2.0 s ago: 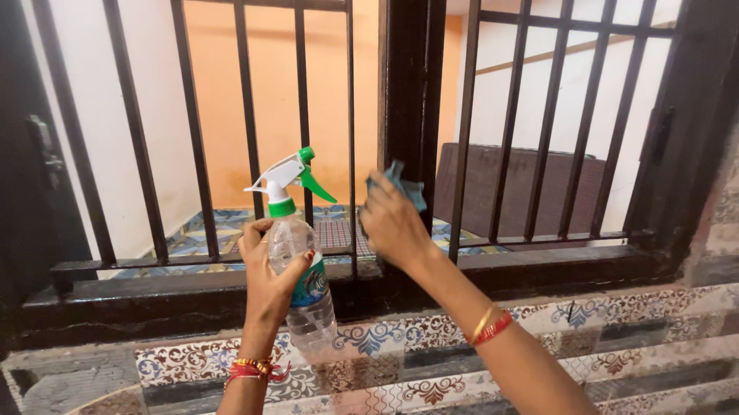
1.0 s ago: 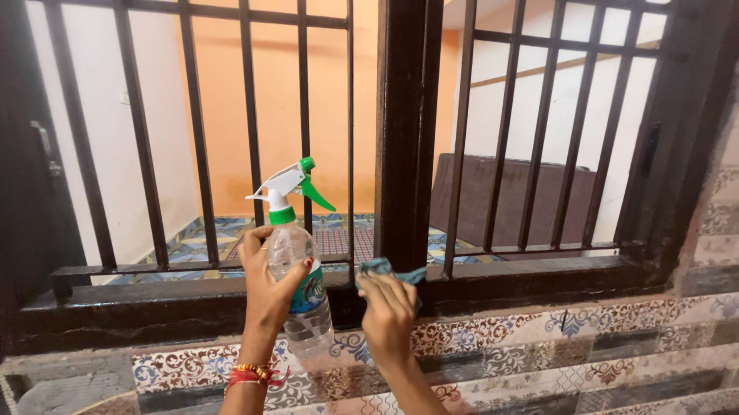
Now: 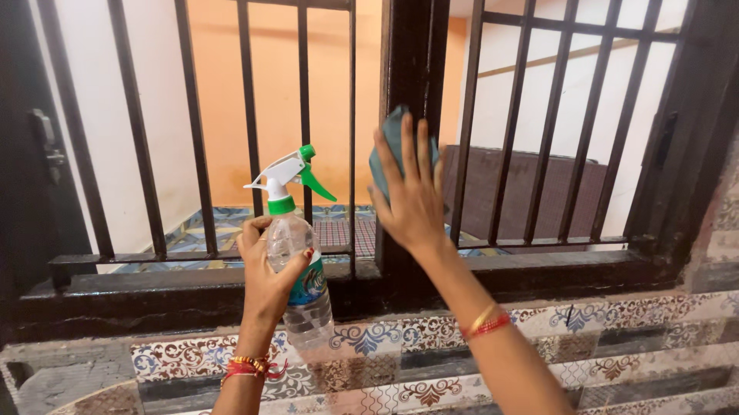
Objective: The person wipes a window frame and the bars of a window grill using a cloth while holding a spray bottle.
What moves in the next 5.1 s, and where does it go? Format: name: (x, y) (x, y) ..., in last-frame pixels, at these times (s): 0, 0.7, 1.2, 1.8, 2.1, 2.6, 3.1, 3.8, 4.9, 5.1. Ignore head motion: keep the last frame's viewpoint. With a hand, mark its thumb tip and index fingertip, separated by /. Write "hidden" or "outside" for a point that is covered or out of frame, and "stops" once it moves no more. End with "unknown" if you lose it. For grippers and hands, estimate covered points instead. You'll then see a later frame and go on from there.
clear spray bottle with green and white trigger: (294, 250) (297, 251) (294, 249) (298, 249) (302, 251) (290, 260) (158, 263) (171, 253) (176, 258) (180, 259)
blue-green cloth: (401, 152) (398, 110) (389, 245) (400, 148) (403, 108) (407, 112) (410, 114) (416, 213) (285, 272) (263, 275)
left hand: (309, 255)/(298, 234) (312, 256)/(299, 234) (308, 255)/(297, 236) (312, 256)/(298, 233) (330, 262)/(301, 233) (316, 272)/(291, 240) (190, 275)/(167, 257) (195, 263)/(184, 248) (200, 265)/(185, 247) (204, 266)/(186, 247)
right hand: (372, 185)/(382, 133) (377, 139)/(370, 110) (371, 281)/(367, 252) (367, 178)/(371, 156) (379, 132)/(375, 127) (385, 132)/(379, 130) (389, 134)/(383, 134) (401, 235)/(396, 230) (222, 295)/(207, 276) (225, 303)/(228, 282)

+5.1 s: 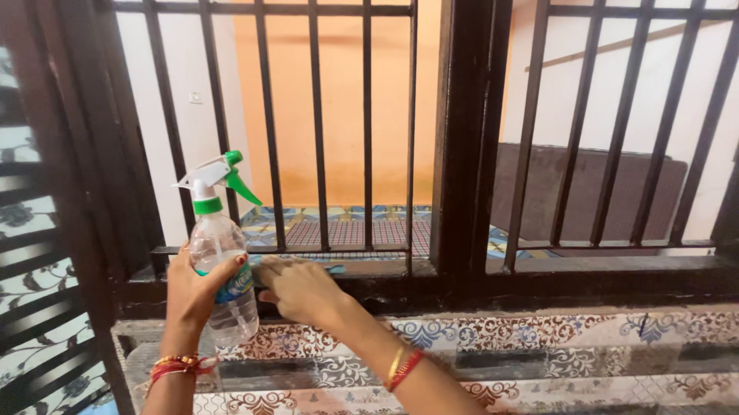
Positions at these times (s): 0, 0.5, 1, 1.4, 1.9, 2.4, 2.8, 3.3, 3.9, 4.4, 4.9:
blue-green cloth: (294, 269) (357, 269) (382, 282) (409, 299) (425, 153) (344, 87) (352, 221) (335, 246) (255, 100) (278, 237) (298, 230)
right hand: (259, 292)/(265, 274) (344, 295)/(370, 264) (405, 301)/(382, 268) (433, 312)/(404, 300) (427, 160)/(427, 146) (358, 107)/(361, 109) (364, 226)/(362, 223) (341, 231)/(340, 232) (278, 123)/(269, 99) (301, 243)/(277, 230) (296, 268)/(298, 259)

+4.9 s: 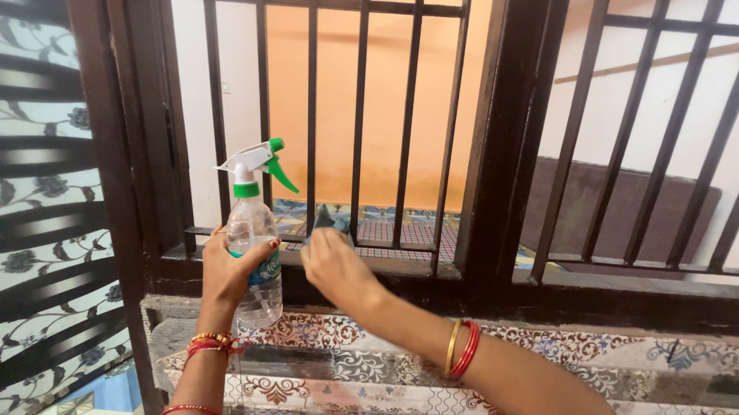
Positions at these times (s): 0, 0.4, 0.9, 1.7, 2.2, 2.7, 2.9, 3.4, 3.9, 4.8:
blue-green cloth: (330, 224) (338, 261) (334, 266) (327, 273) (400, 279) (460, 273) (486, 213) (479, 54) (469, 177) (477, 159)
right hand: (326, 261)/(328, 253) (351, 284)/(350, 270) (297, 270)/(282, 255) (340, 292)/(334, 287) (417, 298)/(410, 291) (479, 286)/(463, 282) (492, 233)/(485, 225) (487, 64)/(480, 45) (461, 232)/(463, 225) (492, 157)/(478, 128)

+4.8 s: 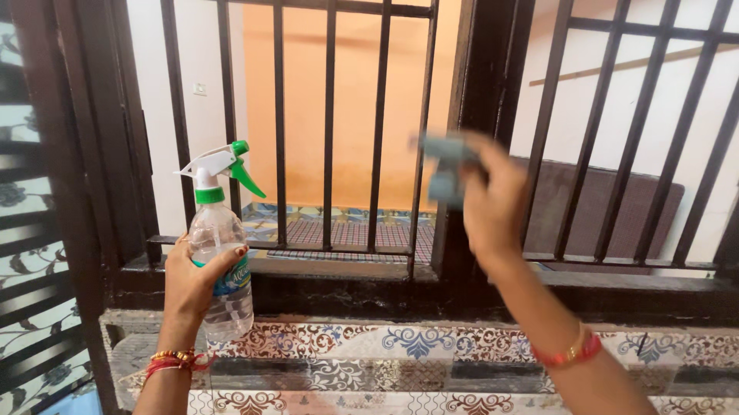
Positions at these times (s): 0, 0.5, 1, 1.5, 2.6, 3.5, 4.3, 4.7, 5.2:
blue-green cloth: (446, 164) (430, 120) (415, 225) (410, 174) (330, 221) (346, 279) (301, 263) (291, 279) (370, 274)
right hand: (460, 162)/(445, 133) (424, 143)/(404, 143) (404, 257)/(392, 255) (420, 157)/(411, 161) (318, 253)/(313, 248) (370, 287)/(334, 274) (276, 296)/(255, 265) (302, 292)/(287, 266) (393, 296)/(371, 267)

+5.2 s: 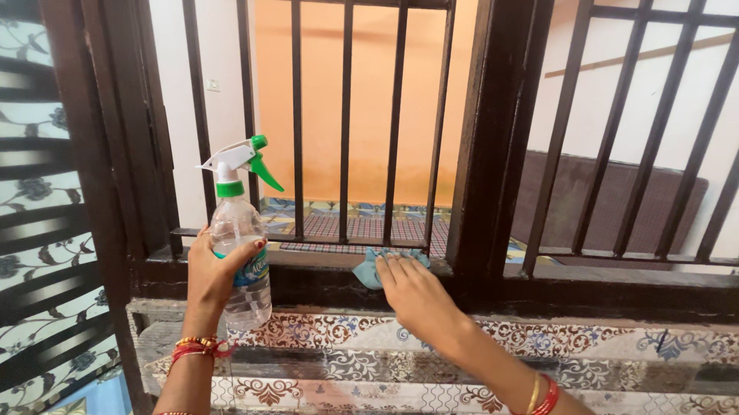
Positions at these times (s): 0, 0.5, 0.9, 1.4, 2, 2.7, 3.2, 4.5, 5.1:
clear spray bottle with green and white trigger: (238, 236) (233, 235) (230, 237) (229, 238) (231, 235) (231, 237) (233, 239) (327, 244) (321, 241)
blue-green cloth: (383, 266) (314, 262) (262, 35) (283, 104) (293, 203) (353, 227) (429, 234) (383, 254) (444, 229)
left hand: (257, 243)/(249, 231) (249, 241)/(241, 224) (245, 243)/(239, 220) (240, 244)/(240, 223) (245, 242)/(241, 225) (243, 241)/(240, 225) (246, 244)/(243, 230) (340, 251)/(326, 220) (333, 248)/(324, 226)
right hand: (406, 288)/(384, 260) (327, 261)/(314, 251) (313, 72)/(276, 16) (279, 138)/(255, 91) (278, 241)/(269, 230) (353, 258)/(351, 249) (427, 265)/(422, 257) (402, 288)/(376, 275) (439, 241)/(430, 236)

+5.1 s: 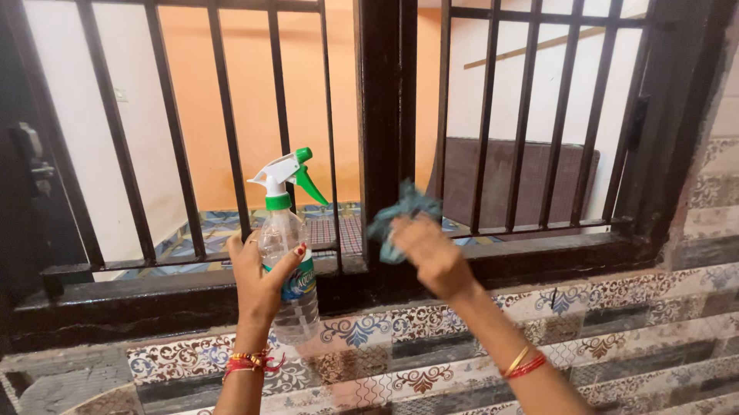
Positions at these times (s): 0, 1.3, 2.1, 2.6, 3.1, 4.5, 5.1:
blue-green cloth: (403, 219) (408, 234) (441, 72) (435, 192) (443, 247) (577, 239) (460, 255)
right hand: (400, 231)/(391, 228) (414, 257)/(418, 225) (443, 95)/(433, 64) (431, 219)/(431, 218) (458, 269)/(448, 264) (569, 236)/(572, 238) (445, 262)/(446, 249)

